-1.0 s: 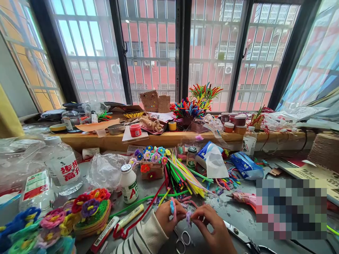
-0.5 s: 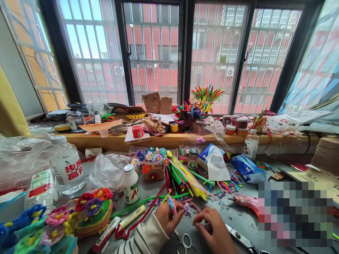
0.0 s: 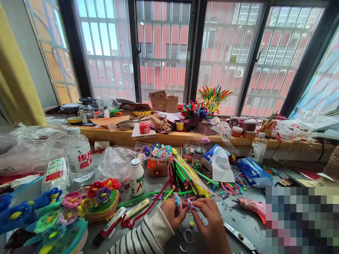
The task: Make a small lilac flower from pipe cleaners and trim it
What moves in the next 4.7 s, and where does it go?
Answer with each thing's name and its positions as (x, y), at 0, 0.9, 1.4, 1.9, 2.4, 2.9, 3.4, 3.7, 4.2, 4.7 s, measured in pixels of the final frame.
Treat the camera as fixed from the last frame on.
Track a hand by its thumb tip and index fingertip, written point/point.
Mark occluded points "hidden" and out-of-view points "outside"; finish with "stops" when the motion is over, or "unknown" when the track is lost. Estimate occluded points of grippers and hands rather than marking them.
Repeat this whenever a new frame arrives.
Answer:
lilac pipe cleaner flower: (190, 205) (184, 197) (182, 197) (182, 196) (182, 199) (178, 191) (180, 193) (171, 190) (173, 192) (175, 191)
small silver scissors: (185, 238) (185, 238) (185, 238) (185, 238) (185, 238) (185, 238) (189, 236) (195, 228) (191, 217) (185, 214)
left hand: (187, 209)/(189, 211) (183, 199)/(184, 201) (181, 200)/(180, 206) (181, 198)/(182, 202) (183, 204)/(184, 205) (180, 196)/(176, 197) (179, 197)/(178, 197) (171, 187)/(169, 188) (174, 188)/(172, 186) (178, 190)/(175, 188)
right hand: (192, 210)/(190, 207) (188, 197)/(185, 195) (187, 201)/(183, 200) (187, 198)/(183, 195) (186, 201)/(182, 199) (191, 218)/(191, 218) (199, 238)/(192, 230) (202, 237)/(199, 242) (188, 222)/(192, 230) (178, 218)/(179, 230)

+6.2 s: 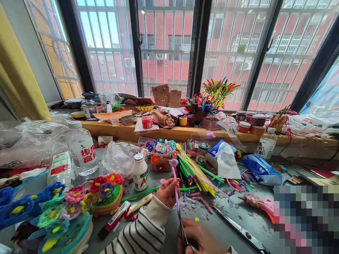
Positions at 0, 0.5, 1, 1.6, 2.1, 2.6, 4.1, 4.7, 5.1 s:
small silver scissors: (183, 233) (183, 233) (183, 231) (187, 231) (192, 232) (191, 234) (192, 234) (193, 230) (192, 235)
left hand: (178, 181)/(177, 180) (178, 182)/(177, 180) (178, 182)/(177, 180) (179, 182)/(177, 178) (180, 185)/(179, 180) (181, 186)/(181, 181) (184, 191)/(184, 185) (182, 189)/(182, 183) (181, 188)/(183, 183)
right hand: (190, 250)/outside (190, 250)/outside (186, 250)/outside (184, 249)/(197, 247) (190, 253)/(207, 252) outside outside (189, 248)/(208, 251) outside

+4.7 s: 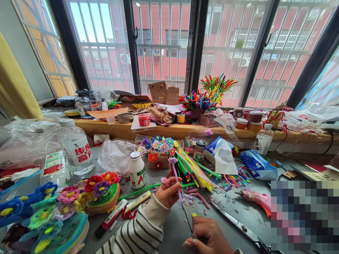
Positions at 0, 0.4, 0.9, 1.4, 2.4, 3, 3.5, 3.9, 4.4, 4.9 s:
lilac pipe cleaner flower: (176, 176) (177, 176) (181, 178) (178, 176) (180, 178) (179, 178) (176, 176) (180, 178) (180, 177) (191, 176)
small silver scissors: (190, 226) (189, 230) (188, 232) (189, 228) (189, 230) (189, 227) (190, 224) (189, 230) (189, 227) (190, 218)
right hand: (186, 244)/(205, 245) (188, 253)/(199, 250) outside/(199, 251) (185, 248)/(201, 247) (190, 251)/(199, 250) (185, 244)/(202, 247) (185, 241)/(202, 245) (188, 251)/(200, 248) (185, 247)/(201, 245) (184, 233)/(202, 241)

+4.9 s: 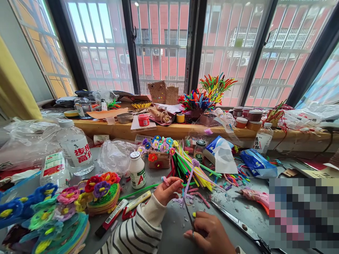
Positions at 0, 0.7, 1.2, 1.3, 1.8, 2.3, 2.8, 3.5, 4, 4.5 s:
left hand: (180, 183)/(182, 184) (189, 200)/(185, 204) (191, 206)/(184, 209) (191, 207)/(184, 210) (190, 205)/(184, 209) (190, 202)/(184, 205) (189, 201)/(184, 205) (191, 208)/(185, 209) (191, 207)/(184, 208) (192, 204)/(185, 206)
right hand: (185, 232)/(202, 240) (187, 226)/(203, 238) (195, 232)/(204, 242) (194, 232)/(203, 243) (189, 229)/(205, 239) (189, 224)/(205, 238) (187, 225)/(204, 238) (194, 231)/(203, 244) (190, 229)/(205, 242) (188, 224)/(205, 237)

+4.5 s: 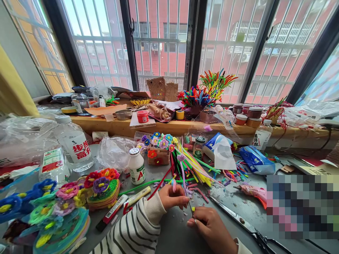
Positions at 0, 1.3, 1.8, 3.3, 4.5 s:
lilac pipe cleaner flower: (183, 171) (187, 174) (187, 174) (182, 177) (189, 177)
left hand: (190, 199)/(183, 201) (189, 200)/(182, 204) (191, 199)/(183, 204) (191, 202)/(183, 207) (193, 205)/(185, 210)
right hand: (186, 218)/(203, 230) (189, 224)/(200, 238) (191, 223)/(200, 239) (191, 221)/(201, 241) (193, 221)/(196, 241)

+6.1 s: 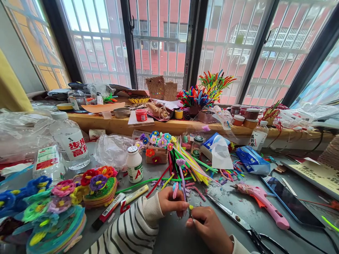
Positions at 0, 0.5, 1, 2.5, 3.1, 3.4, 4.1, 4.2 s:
lilac pipe cleaner flower: (182, 175) (178, 179) (171, 175) (175, 180) (176, 181) (178, 183) (185, 177) (186, 177)
small silver scissors: (191, 214) (187, 215) (187, 213) (187, 215) (187, 223) (187, 221) (189, 209) (189, 210)
left hand: (190, 205)/(183, 213) (175, 178)/(177, 180) (174, 176)/(173, 176) (175, 177)/(176, 177) (177, 180)/(178, 180) (178, 180)/(179, 181) (186, 189)/(181, 192) (190, 196)/(183, 197)
right hand: (185, 219)/(201, 229) (180, 226)/(199, 232) (180, 227)/(198, 234) (186, 228)/(197, 236) (190, 232)/(192, 243) (188, 229)/(195, 240) (182, 218)/(196, 229) (183, 216)/(197, 227)

